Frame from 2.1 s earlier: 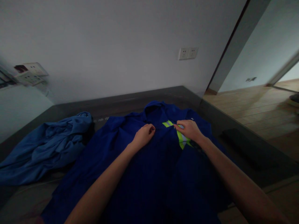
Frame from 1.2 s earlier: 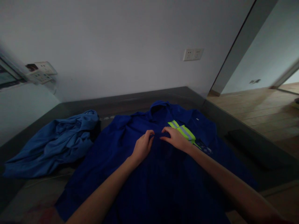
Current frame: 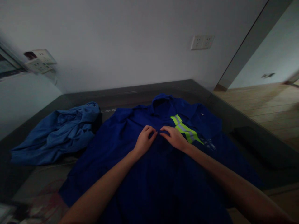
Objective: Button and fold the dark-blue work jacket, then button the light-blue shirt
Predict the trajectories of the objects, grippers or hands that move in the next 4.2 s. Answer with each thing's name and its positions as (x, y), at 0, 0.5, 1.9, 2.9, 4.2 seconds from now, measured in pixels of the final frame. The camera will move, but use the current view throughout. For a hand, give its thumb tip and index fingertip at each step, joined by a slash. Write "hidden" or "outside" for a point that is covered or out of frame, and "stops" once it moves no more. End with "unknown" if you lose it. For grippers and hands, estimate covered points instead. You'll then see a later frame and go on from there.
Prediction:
dark-blue work jacket: (161, 159) (161, 160) (161, 160) (161, 160) (169, 162)
left hand: (156, 133)/(157, 134) (156, 133)/(157, 134) (156, 133)/(159, 128) (157, 134)/(157, 133) (144, 144)/(147, 143)
right hand: (160, 133)/(159, 133) (161, 131)/(160, 133) (163, 130)/(162, 131) (160, 134)/(159, 134) (149, 141)/(147, 138)

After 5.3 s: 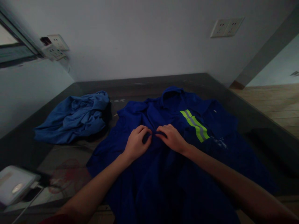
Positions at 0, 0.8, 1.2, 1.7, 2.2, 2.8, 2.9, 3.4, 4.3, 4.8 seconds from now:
dark-blue work jacket: (177, 156) (177, 156) (177, 156) (177, 156) (177, 155) (177, 156) (177, 156) (176, 157) (184, 154) (184, 154)
left hand: (150, 136)/(152, 134) (152, 135)/(153, 136) (152, 135)/(152, 136) (151, 136)/(151, 137) (153, 136)/(156, 131) (152, 136)/(153, 134) (152, 135)/(152, 135) (147, 131)/(150, 128) (149, 134)/(149, 133) (153, 138)/(154, 134)
right hand: (156, 135)/(156, 135) (155, 137)/(156, 136) (156, 134)/(157, 135) (155, 137)/(154, 138) (157, 135)/(156, 136) (156, 137)/(155, 138) (155, 138)/(154, 138) (157, 132)/(159, 136) (161, 123)/(160, 124) (158, 140)/(158, 142)

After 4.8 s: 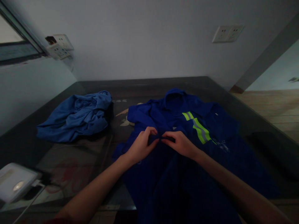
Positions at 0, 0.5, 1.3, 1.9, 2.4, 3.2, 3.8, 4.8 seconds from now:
left hand: (156, 139)/(157, 135) (157, 139)/(157, 141) (156, 139)/(155, 142) (158, 139)/(159, 133) (159, 140)/(160, 136) (142, 126)/(145, 127) (151, 139)/(150, 138) (157, 136)/(155, 137)
right hand: (161, 141)/(160, 142) (160, 140)/(159, 142) (159, 140)/(160, 143) (162, 137)/(161, 139) (161, 139)/(161, 142) (168, 130)/(169, 134) (173, 124)/(179, 132) (161, 141)/(160, 141)

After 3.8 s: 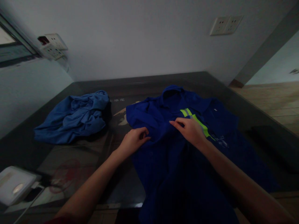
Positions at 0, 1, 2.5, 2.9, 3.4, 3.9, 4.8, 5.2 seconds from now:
left hand: (149, 137)/(148, 136) (154, 134)/(152, 135) (155, 136)/(154, 135) (153, 134)/(153, 136) (154, 138)/(156, 138) (157, 138)/(156, 134) (153, 136)/(154, 134) (149, 130)/(156, 132)
right hand: (170, 122)/(177, 129) (159, 139)/(157, 139) (158, 137)/(156, 137) (159, 136)/(158, 137) (159, 137)/(159, 138) (161, 137)/(159, 137) (160, 140)/(159, 139) (159, 150)/(152, 150)

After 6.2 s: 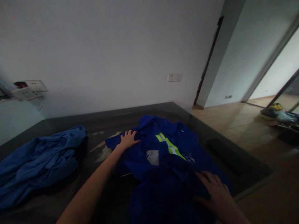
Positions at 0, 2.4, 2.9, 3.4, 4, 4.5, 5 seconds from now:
dark-blue work jacket: (166, 168) (132, 155) outside (44, 156) (47, 153) stops
left hand: (140, 140)/(137, 132) (126, 146)/(128, 138) (9, 110)/outside (61, 149)/(52, 143) (96, 135)/(98, 130) (135, 158)/(134, 167) (139, 164)/(140, 170)
right hand: (196, 191)/(194, 174) (156, 147)/(154, 144) (149, 161)/(148, 166) (148, 163)/(147, 168) (142, 145)/(140, 145) (131, 159)/(125, 156) (131, 161)/(124, 158)

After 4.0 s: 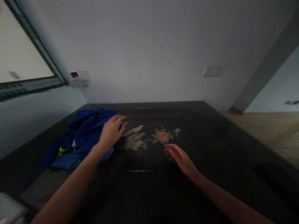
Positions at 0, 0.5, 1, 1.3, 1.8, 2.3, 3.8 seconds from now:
left hand: (125, 127)/(126, 123) (161, 161)/(158, 169) (164, 168)/(163, 174) (163, 169)/(164, 175) (162, 170)/(165, 174) (161, 172)/(166, 173) (161, 174)/(168, 172)
right hand: (169, 149)/(165, 147) (157, 161)/(150, 155) (157, 164)/(149, 157) (156, 164)/(148, 159) (156, 164)/(148, 159) stops

